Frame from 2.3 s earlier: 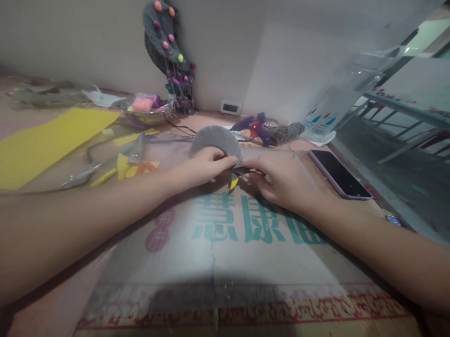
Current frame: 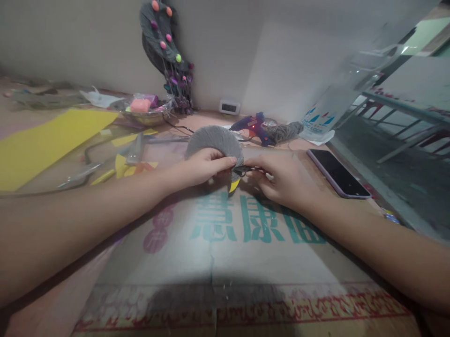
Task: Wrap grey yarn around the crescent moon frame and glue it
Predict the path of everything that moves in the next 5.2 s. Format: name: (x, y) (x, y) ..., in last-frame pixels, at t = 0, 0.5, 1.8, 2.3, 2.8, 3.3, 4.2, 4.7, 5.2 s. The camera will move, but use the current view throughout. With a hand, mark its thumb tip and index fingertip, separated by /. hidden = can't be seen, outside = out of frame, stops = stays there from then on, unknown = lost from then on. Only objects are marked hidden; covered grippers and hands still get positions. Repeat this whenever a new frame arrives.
grey yarn-wrapped crescent moon with yellow tip: (219, 139) (218, 139) (218, 138) (217, 139) (217, 138) (218, 137) (227, 136) (231, 129) (227, 133)
small dark thread snips: (248, 169) (246, 172) (248, 169) (246, 172) (248, 167) (247, 171) (262, 156) (267, 151) (263, 157)
left hand: (237, 160)/(224, 175) (238, 161)/(224, 176) (238, 159)/(223, 175) (238, 161)/(224, 176) (237, 161)/(223, 175) (235, 158)/(224, 173) (245, 168)/(228, 179) (240, 167)/(233, 178) (243, 163)/(229, 174)
right hand: (250, 171)/(242, 168) (248, 174)/(241, 170) (250, 172)/(243, 169) (249, 173)/(241, 171) (251, 171)/(242, 168) (250, 173)/(242, 170) (247, 159)/(251, 166) (250, 155)/(257, 164) (249, 159)/(248, 164)

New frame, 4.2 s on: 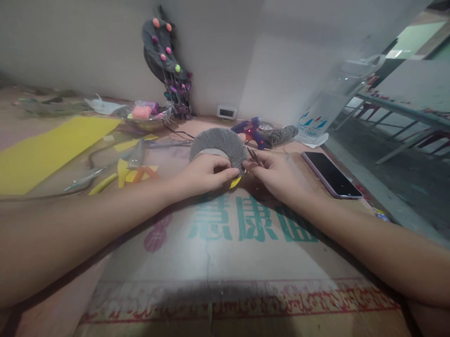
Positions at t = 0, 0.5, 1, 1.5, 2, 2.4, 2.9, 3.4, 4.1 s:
grey yarn-wrapped crescent moon with yellow tip: (223, 140) (227, 134) (223, 138) (226, 134) (226, 136) (228, 130) (224, 134) (226, 133) (216, 145)
small dark thread snips: (256, 159) (260, 155) (257, 159) (259, 156) (259, 155) (261, 151) (258, 154) (259, 153) (251, 159)
left hand: (241, 171)/(224, 181) (235, 169)/(229, 180) (238, 166)/(226, 177) (232, 166)/(230, 174) (239, 172)/(230, 180) (236, 168)/(230, 178) (236, 172)/(229, 181) (238, 167)/(230, 177) (240, 161)/(224, 181)
right hand: (242, 162)/(246, 169) (244, 158)/(252, 166) (244, 162)/(244, 167) (245, 158)/(247, 165) (245, 157)/(251, 166) (246, 155)/(255, 166) (244, 157)/(249, 166) (246, 156)/(255, 167) (238, 164)/(250, 176)

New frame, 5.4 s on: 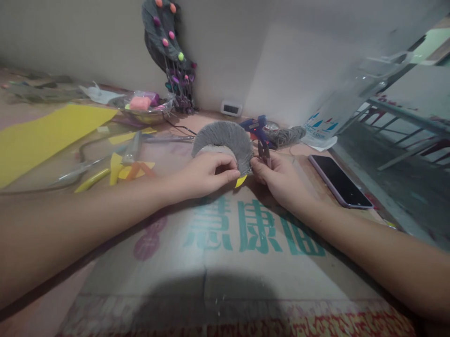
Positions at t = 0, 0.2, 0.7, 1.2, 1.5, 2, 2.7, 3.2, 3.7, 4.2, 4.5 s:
grey yarn-wrapped crescent moon with yellow tip: (228, 134) (230, 130) (231, 130) (250, 114) (254, 117) (229, 132) (226, 136) (228, 131) (226, 135) (223, 139) (218, 133)
small dark thread snips: (264, 153) (266, 151) (266, 152) (277, 151) (280, 147) (269, 151) (264, 155) (265, 153) (264, 154) (262, 158) (263, 150)
left hand: (240, 174)/(232, 181) (240, 172)/(231, 182) (236, 165)/(233, 172) (236, 170)/(240, 169) (250, 172)/(240, 195) (249, 171)/(237, 182) (243, 172)/(230, 182) (241, 168)/(231, 180) (242, 178)/(234, 180) (243, 161)/(230, 178) (238, 157)/(219, 177)
right hand: (247, 157)/(258, 170) (247, 156)/(261, 171) (249, 155)/(263, 172) (266, 142)/(271, 159) (267, 141)/(273, 155) (253, 156)/(264, 171) (245, 158)/(257, 169) (247, 157)/(258, 168) (246, 155)/(259, 169) (244, 160)/(256, 173) (260, 155)/(251, 155)

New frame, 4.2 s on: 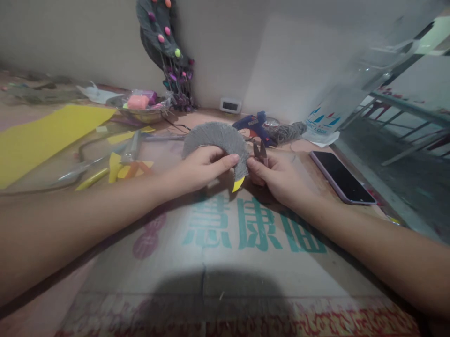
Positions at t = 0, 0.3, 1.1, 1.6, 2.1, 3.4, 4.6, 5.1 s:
grey yarn-wrapped crescent moon with yellow tip: (221, 136) (215, 130) (213, 130) (213, 131) (213, 132) (223, 134) (218, 134) (215, 133)
small dark thread snips: (261, 154) (262, 147) (246, 171) (245, 173) (244, 173) (264, 160) (257, 161) (246, 170)
left hand: (241, 158)/(228, 175) (236, 154)/(217, 175) (234, 155)/(216, 175) (233, 155)/(217, 177) (232, 155)/(218, 177) (242, 174)/(228, 180) (237, 155)/(226, 175) (235, 153)/(221, 173)
right hand: (242, 157)/(255, 171) (258, 152)/(249, 152) (247, 174)/(241, 171) (246, 175)/(241, 174) (245, 175)/(238, 174) (246, 164)/(247, 172) (244, 164)/(244, 169) (248, 173)/(246, 173)

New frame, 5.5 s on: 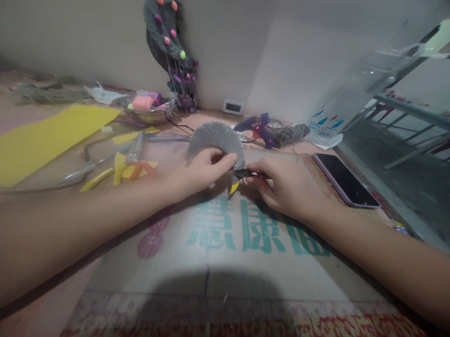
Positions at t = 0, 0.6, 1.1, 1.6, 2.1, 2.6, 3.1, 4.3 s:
grey yarn-wrapped crescent moon with yellow tip: (219, 136) (219, 137) (219, 139) (219, 137) (218, 136) (218, 135) (217, 134) (230, 133)
small dark thread snips: (248, 173) (246, 175) (246, 174) (248, 172) (249, 171) (248, 173) (247, 175) (268, 160)
left hand: (240, 155)/(226, 173) (237, 158)/(225, 175) (237, 157)/(228, 172) (239, 157)/(225, 174) (239, 156)/(227, 174) (239, 154)/(227, 169) (237, 153)/(226, 170) (247, 165)/(231, 181)
right hand: (248, 178)/(248, 179) (247, 177)/(245, 176) (248, 177)/(246, 178) (249, 176)/(248, 174) (248, 177)/(248, 174) (250, 177)/(247, 177) (248, 179)/(245, 177) (250, 165)/(249, 171)

